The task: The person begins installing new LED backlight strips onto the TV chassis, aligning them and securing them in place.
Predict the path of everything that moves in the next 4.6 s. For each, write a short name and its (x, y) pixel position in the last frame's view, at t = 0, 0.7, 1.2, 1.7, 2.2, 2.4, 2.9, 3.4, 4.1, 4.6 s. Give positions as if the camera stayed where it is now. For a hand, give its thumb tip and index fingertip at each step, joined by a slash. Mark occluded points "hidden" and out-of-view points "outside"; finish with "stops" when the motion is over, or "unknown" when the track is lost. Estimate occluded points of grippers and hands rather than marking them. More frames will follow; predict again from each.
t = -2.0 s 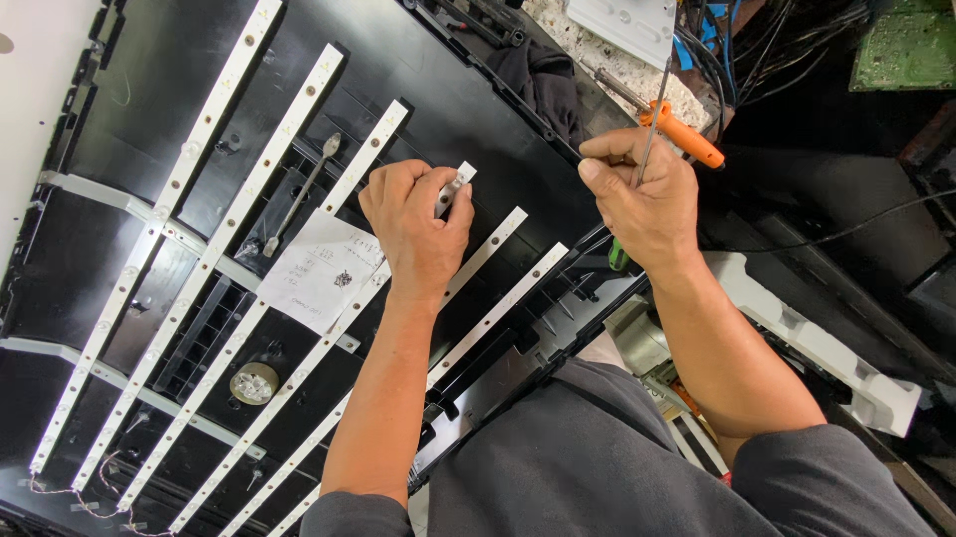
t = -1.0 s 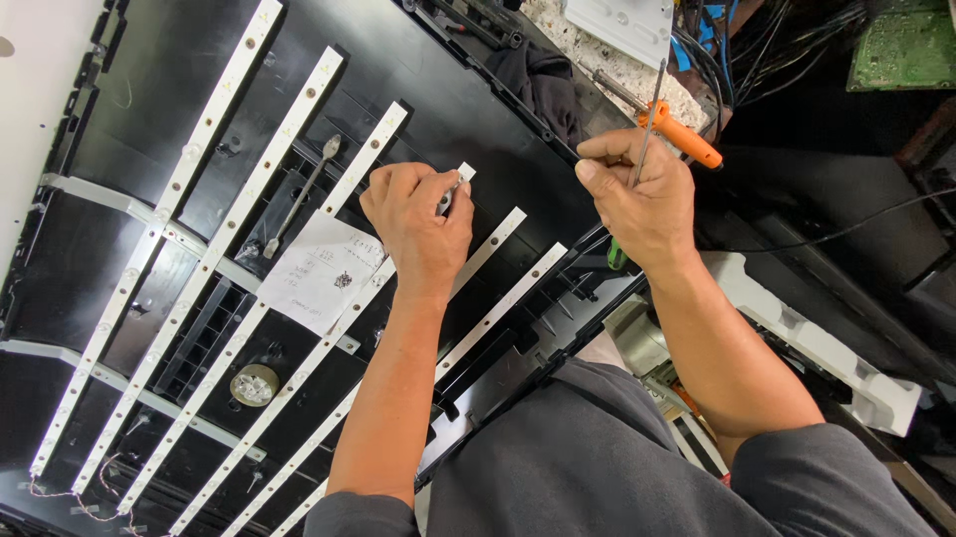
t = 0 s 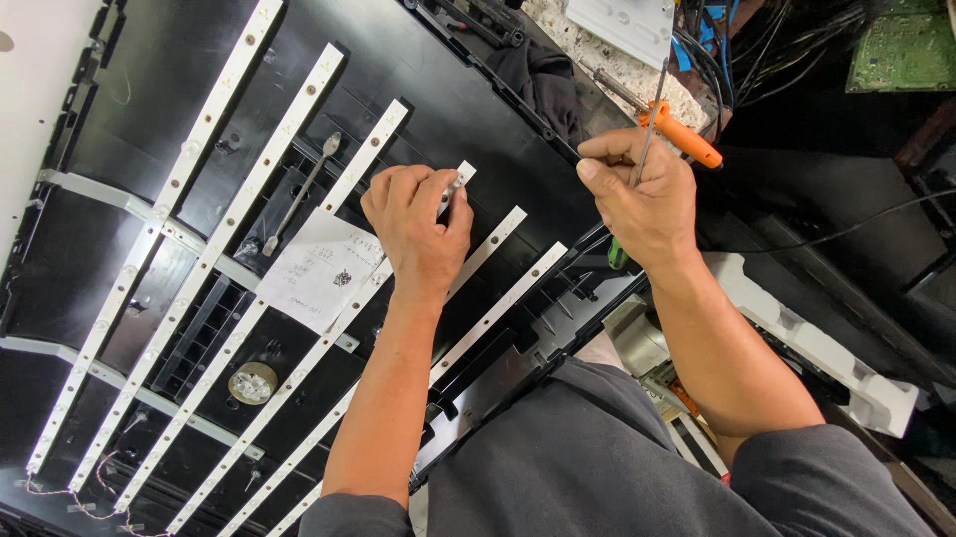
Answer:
green-handled screwdriver: (639, 172) (637, 170) (636, 168) (632, 169) (625, 222) (625, 235) (551, 309) (403, 379) (423, 310) (419, 318)
small clear LED lens: (454, 185) (454, 184) (454, 185) (454, 185) (436, 208) (428, 218) (407, 245) stops
left hand: (459, 183)/(455, 177) (460, 180)/(455, 179) (460, 181)/(458, 178) (458, 185)/(455, 178) (457, 200)/(458, 178) (450, 200)/(460, 177) (464, 303)/(455, 272) (241, 399)/(214, 410) (343, 330)/(325, 314) (346, 323)/(335, 303)
right hand: (589, 160)/(588, 142) (588, 159)/(587, 141) (588, 157)/(586, 138) (584, 158)/(581, 142) (603, 220)/(578, 218) (614, 229)/(581, 223) (535, 305)/(512, 282) (393, 392)/(376, 352) (404, 306)/(389, 292) (394, 312)/(388, 307)

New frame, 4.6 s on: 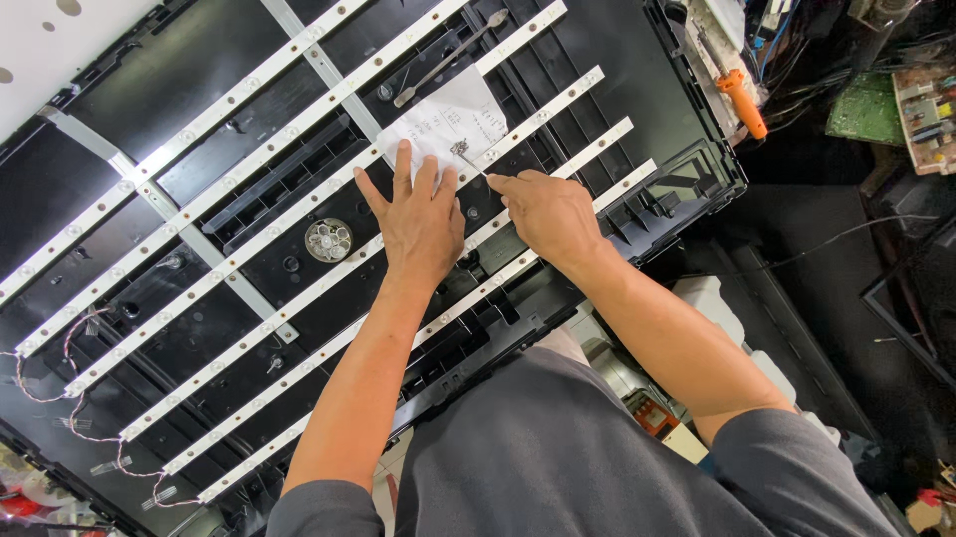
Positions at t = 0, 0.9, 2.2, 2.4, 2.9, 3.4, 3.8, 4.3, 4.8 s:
green-handled screwdriver: (526, 203) (552, 200) (608, 214) (607, 214) (606, 218) (617, 203) (610, 165) (603, 162) (604, 157)
left hand: (449, 199)/(450, 173) (437, 200)/(445, 172) (530, 267)/(531, 243) (527, 268)/(529, 245) (527, 269)/(527, 248) stops
right hand: (507, 191)/(495, 190) (551, 195)/(530, 170) (585, 208)/(578, 212) (585, 207)/(579, 209) (588, 214)/(577, 212) (599, 199)/(590, 203) (603, 163)/(576, 180) (592, 165)/(570, 179) (592, 153)/(574, 176)

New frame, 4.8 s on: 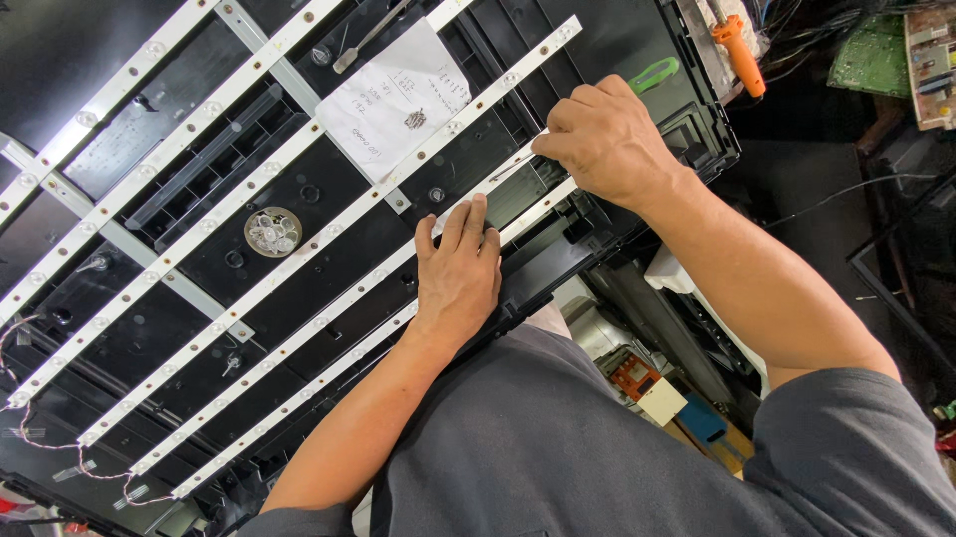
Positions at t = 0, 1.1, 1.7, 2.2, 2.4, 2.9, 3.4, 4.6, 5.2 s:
green-handled screwdriver: (580, 125) (585, 184) (580, 175) (579, 172) (578, 169) (579, 169) (583, 182) (584, 188) (578, 180)
right hand: (566, 120)/(546, 148) (556, 177)/(563, 190) (547, 174)/(551, 180) (547, 173)/(548, 177) (549, 174)/(548, 176) (554, 170)/(549, 176) (554, 179)/(547, 182) (553, 186)/(552, 184) (550, 178)/(549, 180)

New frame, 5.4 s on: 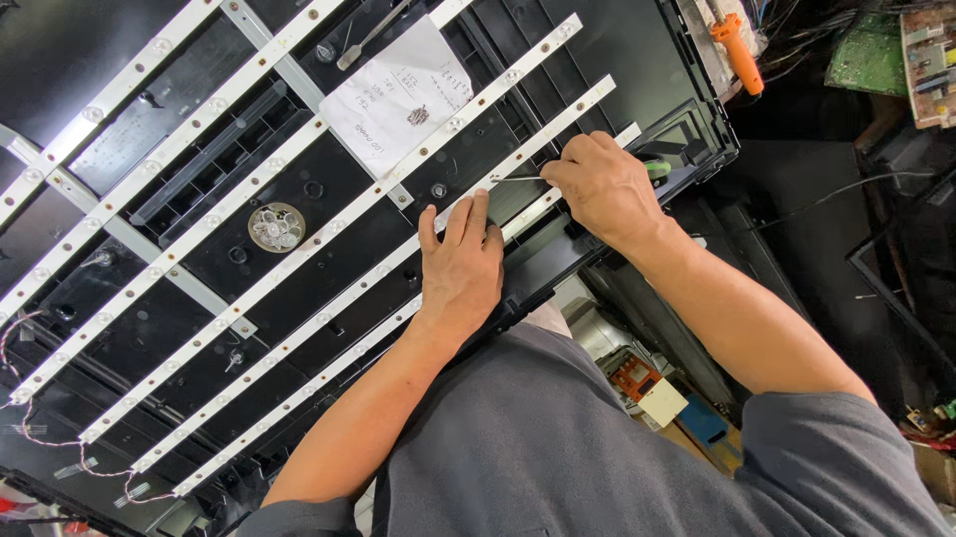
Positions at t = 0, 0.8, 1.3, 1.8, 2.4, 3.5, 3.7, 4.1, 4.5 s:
green-handled screwdriver: (578, 175) (584, 200) (587, 211) (562, 233) (558, 208) (704, 170) (699, 174) stops
small clear LED lens: hidden hidden hidden hidden (521, 204) (499, 177) stops
left hand: (495, 247)/(493, 232) (333, 245)/(341, 254) (279, 228)/(270, 228) (507, 237)/(507, 237) (529, 205)/(527, 192) (507, 178)/(493, 174) stops
right hand: (551, 171)/(552, 176) (588, 208)/(583, 206) (581, 211)/(578, 201) (532, 224)/(525, 228) (522, 206)/(519, 206) (666, 159)/(663, 157) (662, 161)/(660, 159) (656, 161)/(654, 159) (654, 160)/(652, 160)

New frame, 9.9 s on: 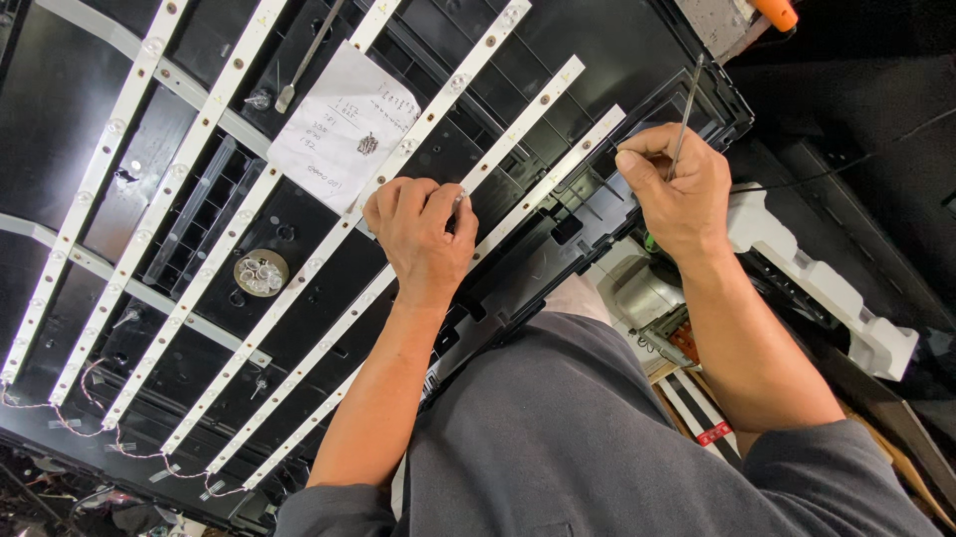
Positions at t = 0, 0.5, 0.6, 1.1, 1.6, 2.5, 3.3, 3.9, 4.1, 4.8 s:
green-handled screwdriver: (674, 161) (673, 162) (673, 161) (673, 159) (659, 185) (527, 288) (466, 208) (462, 188) stops
small clear LED lens: (463, 192) (463, 192) (463, 192) (462, 194) (450, 206) (429, 227) stops
left hand: (458, 195)/(458, 193) (458, 194)/(456, 193) (458, 193)/(456, 192) (459, 195)/(454, 191) (444, 213)/(442, 208) (255, 312)/(223, 313) (360, 192)/(339, 175) (361, 177)/(354, 162) stops
right hand: (626, 150)/(626, 149) (625, 149)/(625, 149) (623, 149)/(626, 149) (624, 150)/(627, 149) (636, 175)/(617, 184) (519, 290)/(509, 273) (463, 208)/(445, 190) (457, 184)/(437, 172) (460, 188)/(435, 175) (453, 181)/(430, 172)

